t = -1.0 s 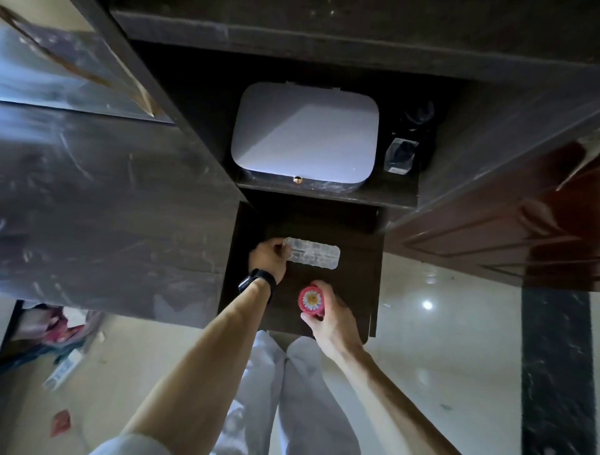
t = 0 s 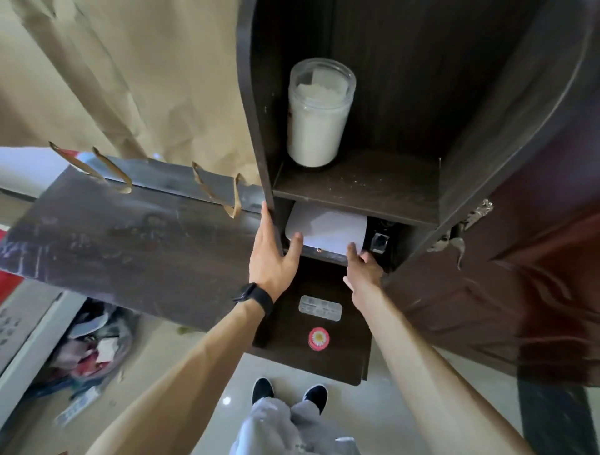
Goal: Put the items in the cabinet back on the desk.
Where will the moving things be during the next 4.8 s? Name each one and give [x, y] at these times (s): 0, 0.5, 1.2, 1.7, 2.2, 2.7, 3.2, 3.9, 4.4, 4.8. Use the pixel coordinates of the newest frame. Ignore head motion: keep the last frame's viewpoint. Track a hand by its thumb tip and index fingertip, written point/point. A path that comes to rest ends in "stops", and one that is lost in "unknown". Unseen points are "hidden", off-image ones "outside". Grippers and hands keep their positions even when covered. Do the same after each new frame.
white jewelry box: [326, 230] [325, 273] [214, 292] [181, 242] [175, 232] [168, 213] stops
small clear glass perfume bottle: [379, 243] [379, 243] [379, 243] [379, 243] [379, 243] [379, 243] [379, 243] [380, 241] [377, 295] [407, 329]
black perfume bottle: [385, 225] [385, 225] [385, 225] [385, 225] [385, 225] [385, 225] [385, 225] [385, 225] [385, 225] [391, 238]
left hand: [298, 231]/[264, 199] [286, 253]/[270, 243] [171, 299]/[177, 298] [131, 232]/[136, 230] [161, 247]/[164, 225] [161, 227]/[164, 209] [213, 282]/[224, 265] [333, 279]/[340, 246] [373, 250]/[359, 218] [393, 251]/[381, 228]
right hand: [350, 241]/[353, 250] [352, 298]/[367, 286] [233, 305]/[242, 290] [190, 272]/[206, 248] [188, 277]/[205, 251] [192, 279]/[206, 252] [267, 312]/[270, 299] [360, 257]/[384, 234] [372, 294]/[385, 282] [397, 326]/[412, 317]

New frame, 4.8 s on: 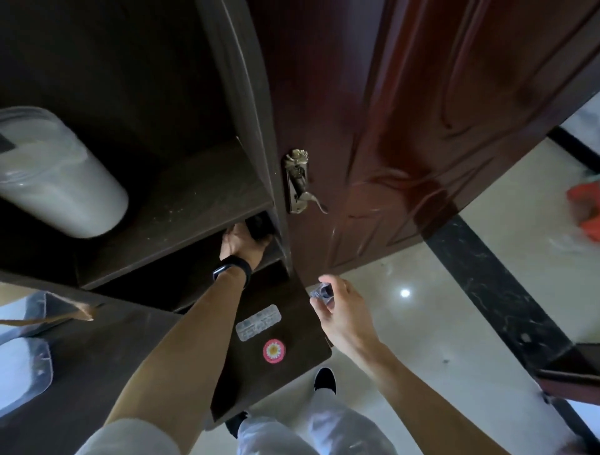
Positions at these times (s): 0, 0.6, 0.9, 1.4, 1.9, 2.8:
small clear glass perfume bottle: [323, 292] [204, 345] [149, 347] [133, 326] [136, 306] [120, 290]
black perfume bottle: [260, 226] [149, 354] [119, 331] [109, 333] [107, 319] [104, 305]
left hand: [271, 234]/[249, 221] [165, 358]/[147, 340] [126, 340]/[117, 318] [128, 379]/[120, 335] [140, 351]/[114, 315] [121, 346]/[116, 313]
right hand: [313, 297]/[320, 279] [198, 353]/[193, 340] [148, 348]/[146, 334] [145, 349]/[140, 311] [146, 350]/[142, 310] [140, 339]/[128, 316]

